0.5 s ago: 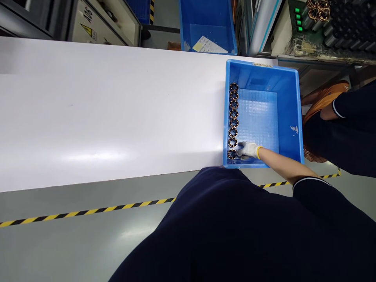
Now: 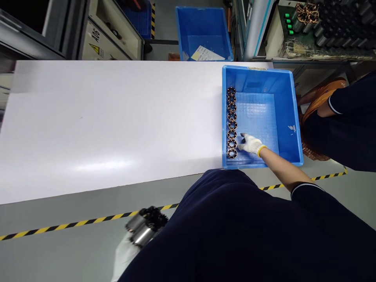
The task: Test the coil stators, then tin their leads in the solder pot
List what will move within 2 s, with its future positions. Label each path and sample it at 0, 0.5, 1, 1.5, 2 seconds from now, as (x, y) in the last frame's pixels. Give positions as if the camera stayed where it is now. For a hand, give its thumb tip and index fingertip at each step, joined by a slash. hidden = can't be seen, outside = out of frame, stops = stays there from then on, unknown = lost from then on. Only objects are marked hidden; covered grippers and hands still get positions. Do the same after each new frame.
bunch of coil stators: hidden hidden (256, 139) (241, 143) (235, 144)
right hand: (239, 148)/(241, 137) (284, 133)/(286, 128) (267, 137)/(267, 132) (245, 147)/(246, 136) (241, 145)/(240, 139)

